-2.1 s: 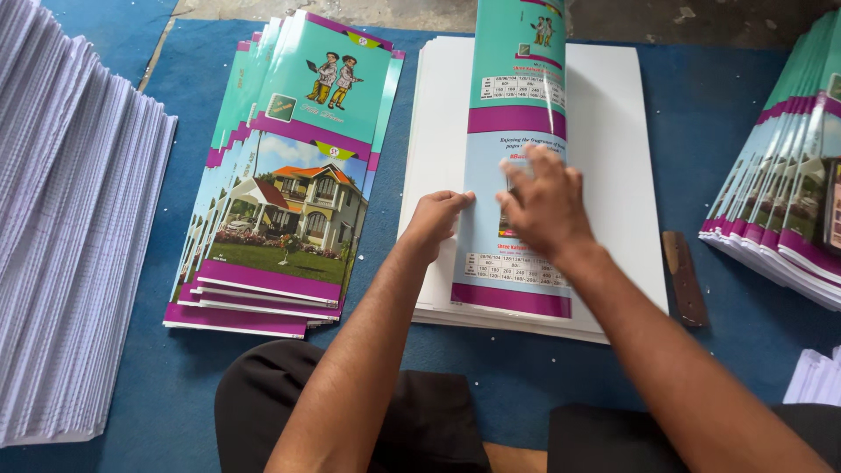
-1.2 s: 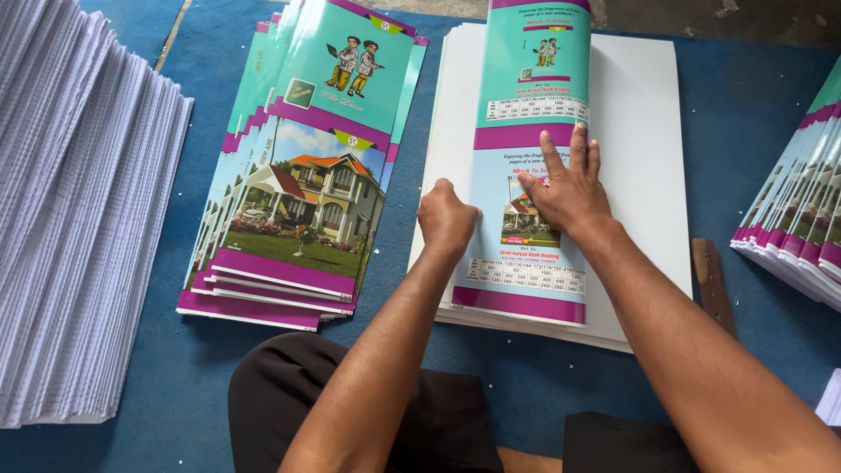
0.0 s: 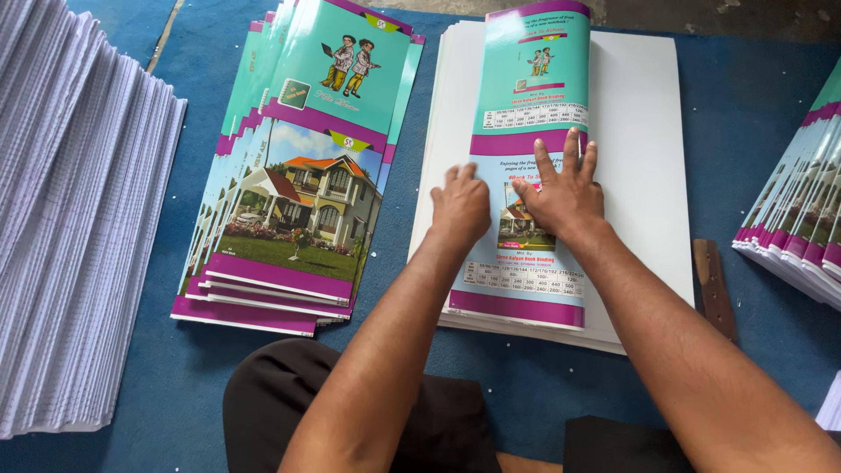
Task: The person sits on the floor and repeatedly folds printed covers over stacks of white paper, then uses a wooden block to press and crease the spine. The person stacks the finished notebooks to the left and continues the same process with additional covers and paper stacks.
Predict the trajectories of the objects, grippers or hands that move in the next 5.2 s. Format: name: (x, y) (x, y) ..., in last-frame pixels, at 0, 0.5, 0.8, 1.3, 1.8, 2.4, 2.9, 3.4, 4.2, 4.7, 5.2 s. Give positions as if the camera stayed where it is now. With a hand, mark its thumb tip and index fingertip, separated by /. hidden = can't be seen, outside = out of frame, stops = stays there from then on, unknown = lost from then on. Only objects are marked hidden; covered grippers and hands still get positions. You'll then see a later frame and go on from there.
dark brown wooden block: (712, 286) (712, 286) (712, 286) (712, 286) (715, 286) (718, 286) (721, 283) (734, 190) (578, 225) (573, 146) (575, 84)
left hand: (476, 205)/(481, 197) (502, 225)/(496, 173) (499, 220)/(502, 171) (500, 220)/(498, 176) (496, 216)/(500, 173) (501, 215)/(507, 172) (496, 219)/(505, 175) (509, 229)/(503, 177) (504, 224)/(501, 181) (500, 227)/(501, 182) (501, 219)/(501, 178)
right hand: (513, 183)/(539, 142) (531, 170)/(543, 134) (531, 175)/(543, 141) (528, 178)/(541, 146) (589, 178)/(593, 158) (695, 261)/(711, 254) (691, 270)/(705, 263) (718, 204)/(727, 191) (590, 236)/(555, 209) (579, 159)/(560, 141) (582, 106)/(565, 84)

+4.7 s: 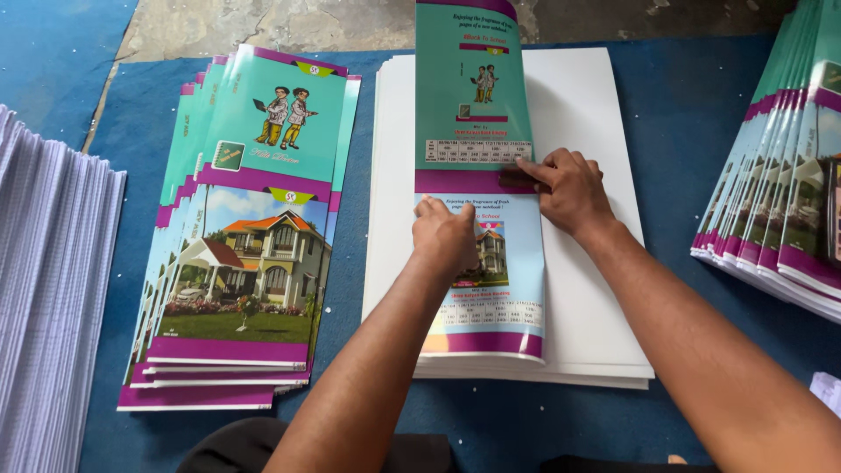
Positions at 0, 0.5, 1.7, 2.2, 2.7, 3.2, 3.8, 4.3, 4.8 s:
dark brown wooden block: (523, 180) (522, 120) (530, 46) (520, 90) (520, 151) (528, 211) (545, 276) (555, 328) (559, 341)
left hand: (468, 258)/(465, 212) (468, 251)/(464, 209) (453, 248)/(459, 202) (460, 249)/(463, 201) (467, 256)/(465, 201) (470, 256)/(465, 200) (471, 246)/(465, 197) stops
right hand: (540, 183)/(519, 167) (538, 129)/(519, 108) (532, 59)/(543, 38) (528, 110)/(520, 80) (528, 167)/(513, 138) (538, 223)/(517, 195) (558, 284)/(528, 259) (578, 330)/(534, 314) (584, 341)/(536, 323)

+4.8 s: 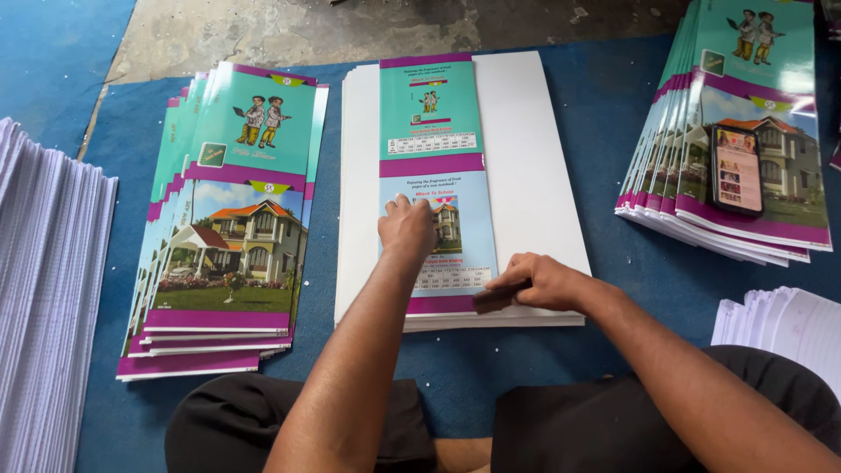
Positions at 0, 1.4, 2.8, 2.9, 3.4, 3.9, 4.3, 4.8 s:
teal and purple printed cover sheet: (434, 177) (400, 165) (253, 180) (251, 186) stops
teal and purple printed cover sheet: (519, 181) (488, 176) (458, 176) (458, 177) (460, 176) (462, 171) (470, 173) (482, 175)
dark brown wooden block: (502, 296) hidden hidden hidden hidden (626, 259) stops
left hand: (426, 224)/(425, 212) (444, 222)/(435, 192) (192, 218)/(194, 192) (186, 227)/(189, 203) (221, 254)/(193, 231) (332, 223)/(318, 217) (367, 240)/(356, 219) (392, 239)/(380, 215)
right hand: (526, 298)/(486, 286) (563, 243)/(586, 235) (562, 242)/(590, 225) (561, 243)/(590, 226) (564, 239)/(592, 218) (570, 217)/(574, 205) (577, 220)/(582, 201) (585, 183)/(592, 164)

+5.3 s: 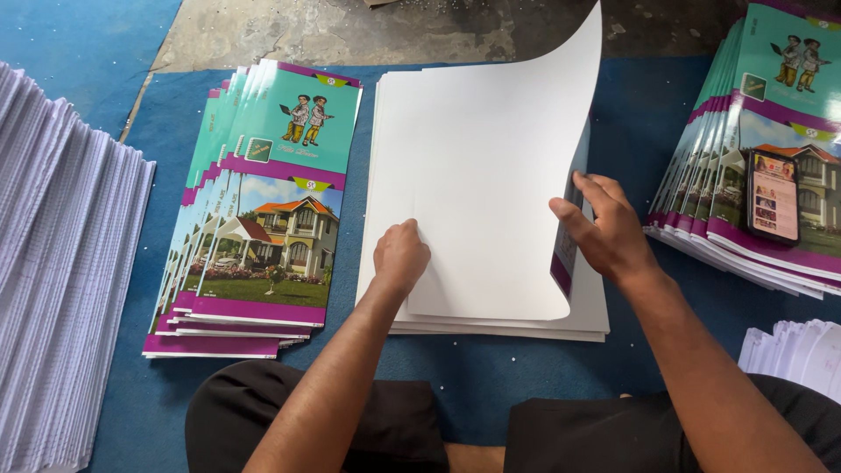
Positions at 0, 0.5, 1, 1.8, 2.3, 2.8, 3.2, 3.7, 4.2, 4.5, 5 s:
teal and purple printed cover sheet: (503, 188) (504, 190) (507, 174) (479, 170) (475, 172) (472, 178) stops
left hand: (412, 246)/(413, 241) (426, 242)/(437, 223) (448, 193)/(446, 221) (446, 215)/(442, 220) (437, 214)/(440, 222) (425, 232)/(412, 223) (419, 232)/(413, 223) (417, 232)/(412, 223) (433, 231)/(434, 225) (463, 238)/(444, 219) (466, 232)/(464, 188)
right hand: (556, 203)/(584, 180) (537, 223)/(552, 185) (489, 253)/(496, 206) (497, 177)/(501, 178) (472, 183)/(499, 142) (466, 193)/(493, 151) (464, 197)/(492, 155) (464, 200)/(491, 157) (463, 201)/(489, 159) (479, 187)/(489, 162) (480, 190)/(488, 158)

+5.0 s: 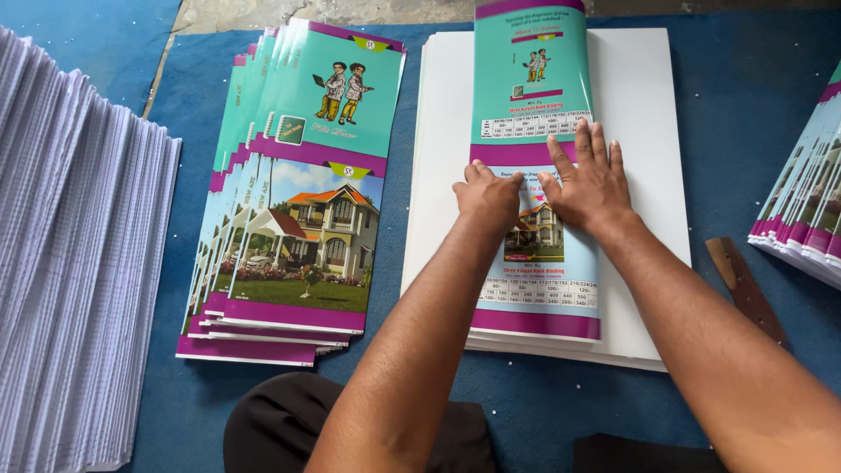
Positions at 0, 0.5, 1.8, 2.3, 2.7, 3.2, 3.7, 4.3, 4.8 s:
dark brown wooden block: (745, 290) (745, 290) (753, 292) (733, 281) (699, 203) (577, 226) (577, 185) (576, 116) (581, 63)
left hand: (522, 224)/(520, 172) (520, 231)/(517, 177) (508, 235)/(506, 175) (508, 234)/(507, 176) (508, 235)/(507, 176) (508, 234)/(506, 180) (508, 233)/(509, 179) (501, 220)/(508, 178) (501, 218)/(508, 175)
right hand: (540, 175)/(550, 136) (538, 177)/(549, 139) (722, 254)/(730, 244) (726, 274)/(737, 267) (697, 220)/(701, 213) (587, 236)/(569, 208) (585, 197)/(572, 174) (583, 136)/(575, 111) (585, 84)/(588, 56)

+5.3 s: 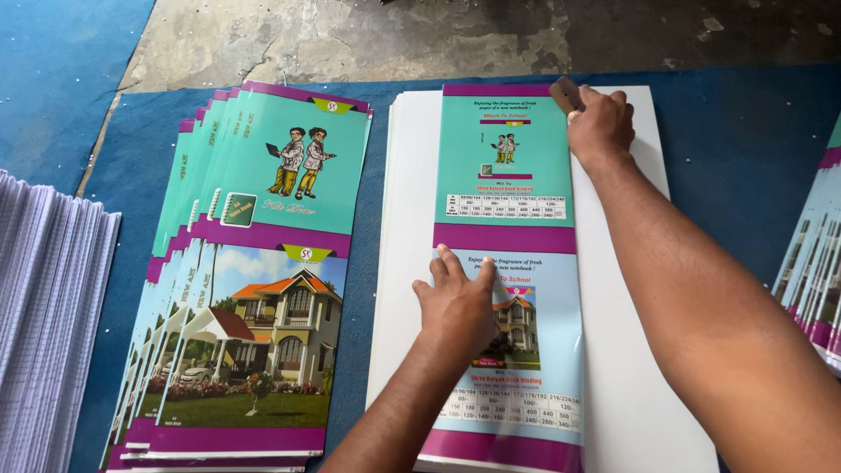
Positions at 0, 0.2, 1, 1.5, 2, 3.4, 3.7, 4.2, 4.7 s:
dark brown wooden block: (569, 99) (571, 89) (552, 161) (553, 221) (556, 274) (588, 434) (590, 438) (683, 321) (716, 315)
left hand: (486, 328)/(486, 262) (486, 324)/(485, 258) (490, 328)/(489, 259) (494, 332)/(483, 261) (488, 322)/(481, 259) (488, 309)/(479, 253) (479, 298)/(476, 258) (573, 339)/(530, 283) (584, 357)/(534, 282)
right hand: (572, 115)/(585, 89) (575, 106)/(588, 83) (562, 174)/(556, 145) (565, 235)/(557, 205) (570, 288)/(559, 258) (616, 441)/(573, 421) (616, 446)/(580, 424) (681, 322)/(683, 296) (727, 332)/(735, 304)

